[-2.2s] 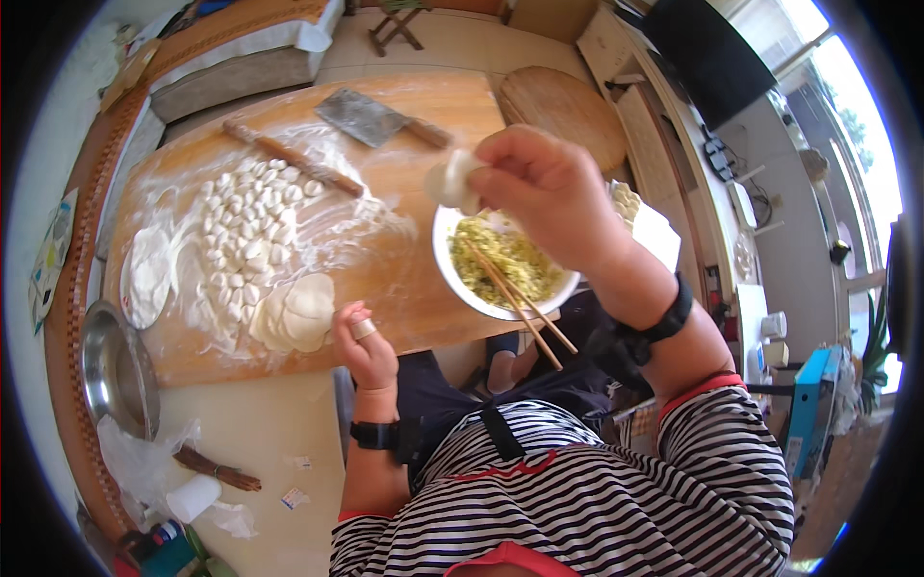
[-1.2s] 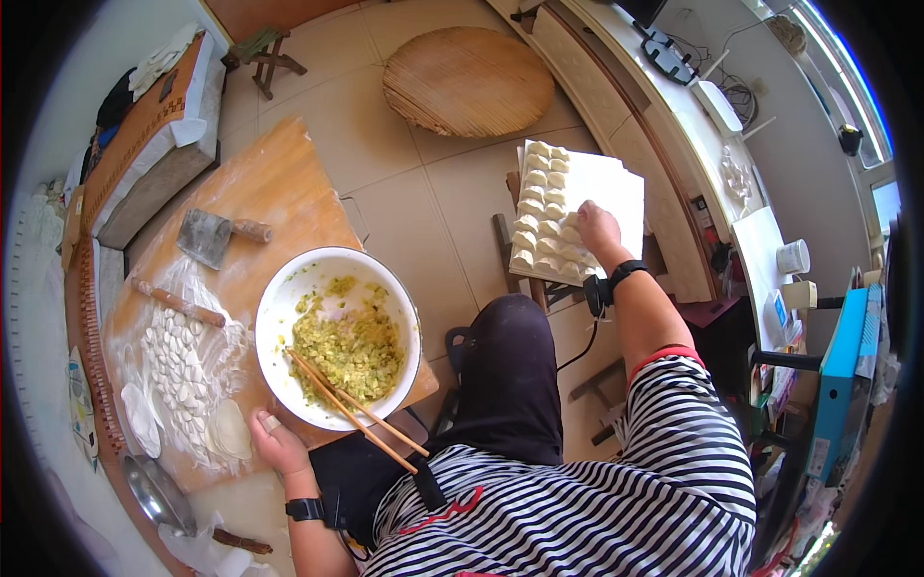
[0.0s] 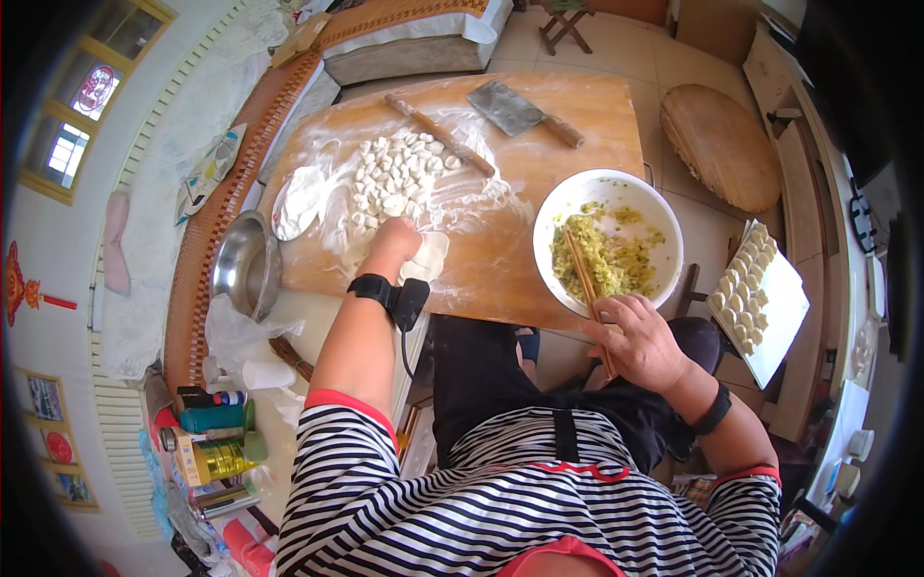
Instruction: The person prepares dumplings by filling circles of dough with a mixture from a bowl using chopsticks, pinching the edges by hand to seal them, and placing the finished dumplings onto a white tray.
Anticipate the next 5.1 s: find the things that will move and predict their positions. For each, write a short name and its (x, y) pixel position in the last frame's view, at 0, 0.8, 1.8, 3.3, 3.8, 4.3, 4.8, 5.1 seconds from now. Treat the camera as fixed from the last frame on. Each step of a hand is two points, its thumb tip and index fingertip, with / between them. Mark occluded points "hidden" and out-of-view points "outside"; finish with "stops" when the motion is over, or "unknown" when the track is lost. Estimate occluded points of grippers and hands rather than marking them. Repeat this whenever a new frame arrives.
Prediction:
pair of wooden chopsticks: (589, 296) (650, 309) (582, 359) (588, 362) (602, 347) (576, 359) (622, 289) (612, 242)
round dough wrapper / dumpling: (426, 251) (505, 317) (525, 296) (526, 296) (529, 297) (523, 296) (542, 277) (577, 291)
left hand: (419, 242)/(406, 241) (491, 295)/(498, 285) (508, 276)/(533, 266) (497, 280)/(521, 271) (499, 281)/(522, 271) (494, 279)/(515, 270) (491, 250)/(535, 238) (521, 252)/(578, 250)
right hand: (606, 345)/(589, 322) (653, 312)/(647, 304) (589, 387)/(584, 374) (592, 390)/(590, 379) (604, 372)/(603, 360) (585, 389)/(578, 376) (632, 307)/(621, 285) (608, 313)/(598, 308)

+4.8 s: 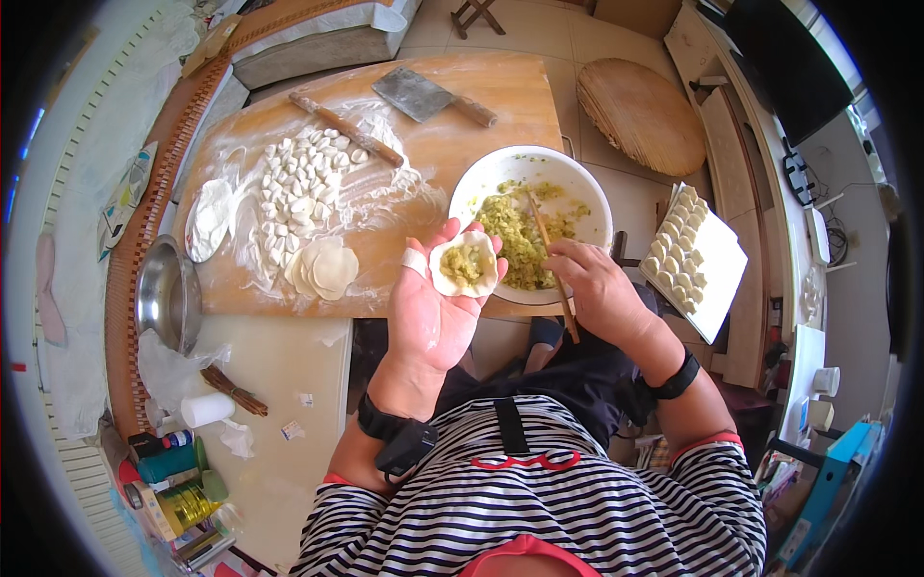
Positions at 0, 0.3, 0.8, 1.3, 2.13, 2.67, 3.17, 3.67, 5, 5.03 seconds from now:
pair of wooden chopsticks: (553, 267) (534, 227) stops
round dough wrapper / dumpling: (465, 265) (508, 275) (514, 291) (496, 270) (481, 279) (473, 284) (447, 307) (433, 315) (353, 217) (355, 216)
left hand: (408, 242)/(453, 224) (440, 240)/(500, 232) (466, 261)/(535, 261) (494, 282)/(488, 240) (480, 285)/(509, 276) (436, 279)/(476, 253) (423, 306)/(461, 282) (399, 309)/(458, 261) (394, 289)/(399, 285) (394, 290)/(399, 285)
right hand: (566, 284)/(551, 263) (541, 294)/(529, 290) (517, 298)/(517, 276) (501, 273)/(505, 252) (491, 290)/(506, 281) (474, 297)/(495, 255) (463, 311)/(471, 293) (460, 310)/(461, 296) (384, 219)/(384, 213) (383, 220)/(383, 214)

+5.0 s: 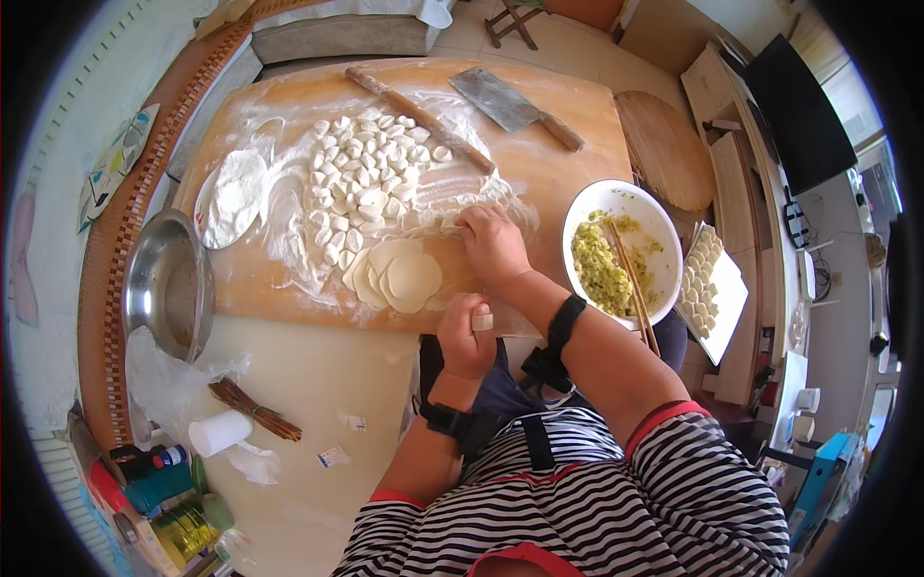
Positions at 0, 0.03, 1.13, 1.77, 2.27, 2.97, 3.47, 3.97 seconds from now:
pair of wooden chopsticks: (634, 286) (634, 286) (634, 286) (634, 286) (634, 286) (634, 286) (638, 276) (657, 274)
round dough wrapper / dumpling: (459, 222) (463, 222) (729, 304) (719, 303) stops
round dough wrapper / dumpling: (413, 277) (413, 277) (413, 277) (413, 277) (400, 271) (419, 286) (528, 306) (551, 337)
left hand: (483, 305)/(486, 300) (483, 306)/(485, 300) (418, 278)/(424, 281) (367, 283)/(366, 272) (376, 272)/(359, 264) (394, 283)/(398, 261) (499, 291)/(516, 271) (538, 326)/(546, 313)
right hand: (468, 227)/(467, 220) (468, 229)/(467, 221) (715, 306)/(716, 304) (725, 309)/(731, 298) unknown

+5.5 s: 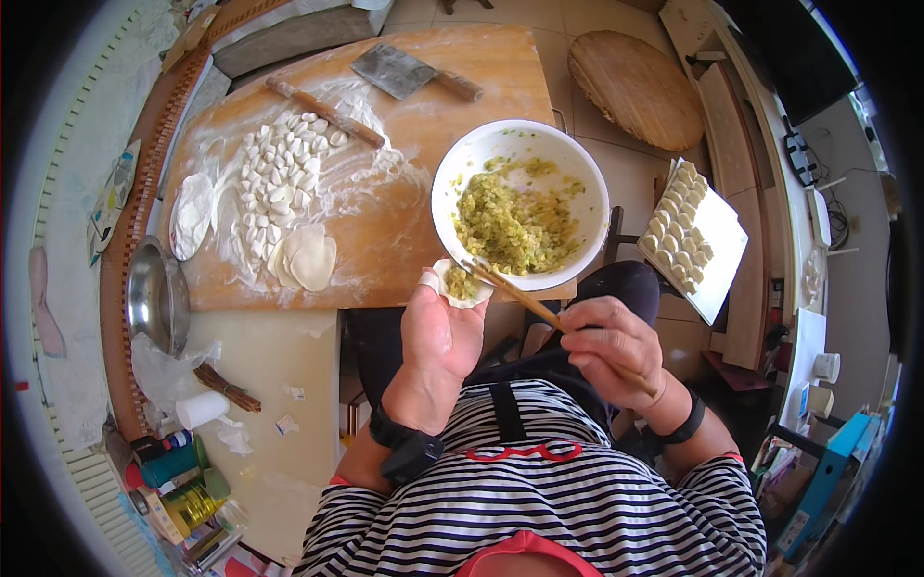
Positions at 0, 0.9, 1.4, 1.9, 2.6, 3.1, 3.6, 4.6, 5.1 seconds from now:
pair of wooden chopsticks: (556, 322) (555, 349) (542, 351) (545, 257) (541, 227) (537, 206) stops
round dough wrapper / dumpling: (462, 283) (472, 292) (473, 293) (449, 262) (481, 291) (469, 257) (468, 263) (471, 270) (428, 276)
left hand: (427, 269)/(460, 249) (435, 282)/(470, 264) (439, 276)/(468, 263) (381, 252)/(434, 226) (424, 266)/(506, 244) (413, 256)/(453, 232) (415, 263)/(449, 248) (454, 282)/(470, 248) (458, 278)/(484, 248)
right hand: (571, 354)/(569, 340) (564, 384)/(563, 376) (554, 388)/(550, 377) (567, 269)/(551, 255) (498, 296)/(501, 276) (482, 291)/(518, 240) (497, 279)/(509, 260) (491, 285)/(497, 258) (470, 298)/(485, 278)

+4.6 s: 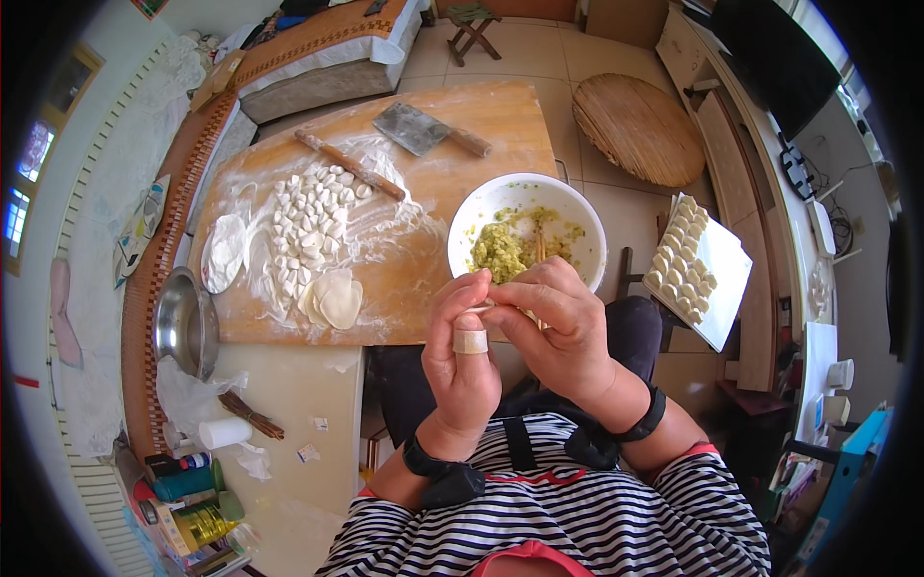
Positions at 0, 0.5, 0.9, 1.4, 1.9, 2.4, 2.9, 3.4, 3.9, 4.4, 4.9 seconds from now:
round dough wrapper / dumpling: (481, 307) (437, 316) (407, 321) (377, 327) (365, 307) (365, 246) (498, 188) (735, 288) (698, 260) hidden hidden
left hand: (465, 316)/(478, 287) (469, 313)/(490, 287) (414, 318)/(445, 291) (333, 340)/(376, 293) (324, 325)/(352, 284) (380, 315)/(385, 301) (371, 308)/(382, 302) (371, 296)/(372, 291) (366, 300)/(363, 299) (386, 293)/(381, 288) (332, 303)/(322, 295)
right hand: (496, 317)/(500, 294) (479, 329)/(492, 313) (429, 326)/(447, 323) (377, 325)/(391, 312) (367, 296)/(368, 288) (366, 248)/(371, 243) (511, 184)/(515, 175) (740, 288)/(741, 286) (703, 259)/(704, 259) (713, 250)/(718, 240) (642, 283)/(638, 253)

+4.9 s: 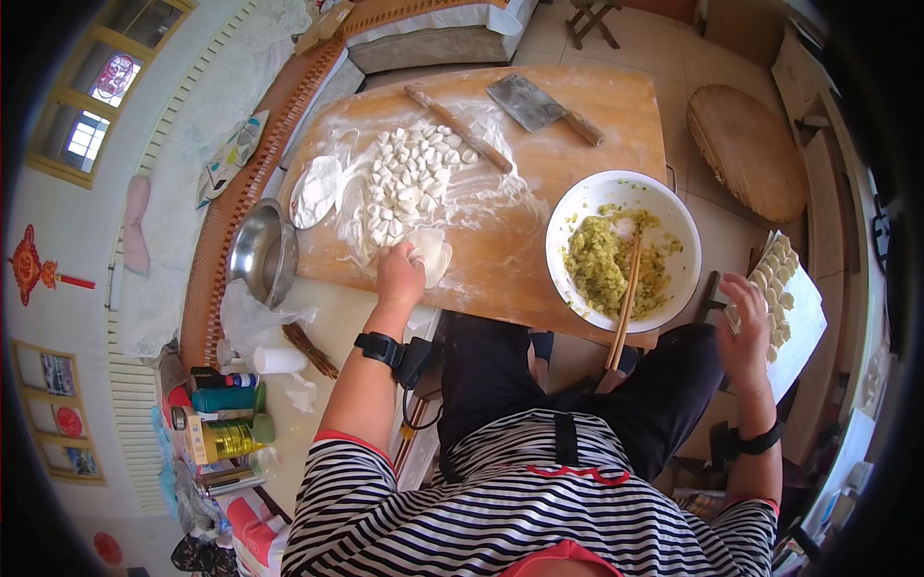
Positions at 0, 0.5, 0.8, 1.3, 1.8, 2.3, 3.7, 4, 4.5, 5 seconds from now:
pair of wooden chopsticks: (627, 300) (644, 286) (668, 250) (652, 305) (651, 297) (657, 345) (643, 370) (608, 394) (641, 351) (642, 303)
round dough wrapper: (429, 255) (430, 262) (430, 256) (502, 306) (541, 322) (563, 321) (563, 320) (564, 323) (531, 292) (559, 281)
left hand: (417, 259)/(408, 248) (419, 267)/(412, 259) (433, 257)/(429, 251) (477, 281)/(504, 273) (526, 306)/(542, 294) (538, 297)/(573, 284) (530, 299)/(564, 287) (528, 303)/(563, 291) (497, 279)/(524, 266) (513, 257)/(552, 246)
right hand: (723, 315)/(727, 284) (640, 323)/(636, 306) (659, 248)/(656, 238) (645, 304)/(638, 298) (639, 295)/(631, 288) (652, 347)/(648, 335) (638, 396)/(641, 380) (606, 419)/(608, 407) (636, 378)/(642, 359) (651, 321)/(642, 298)

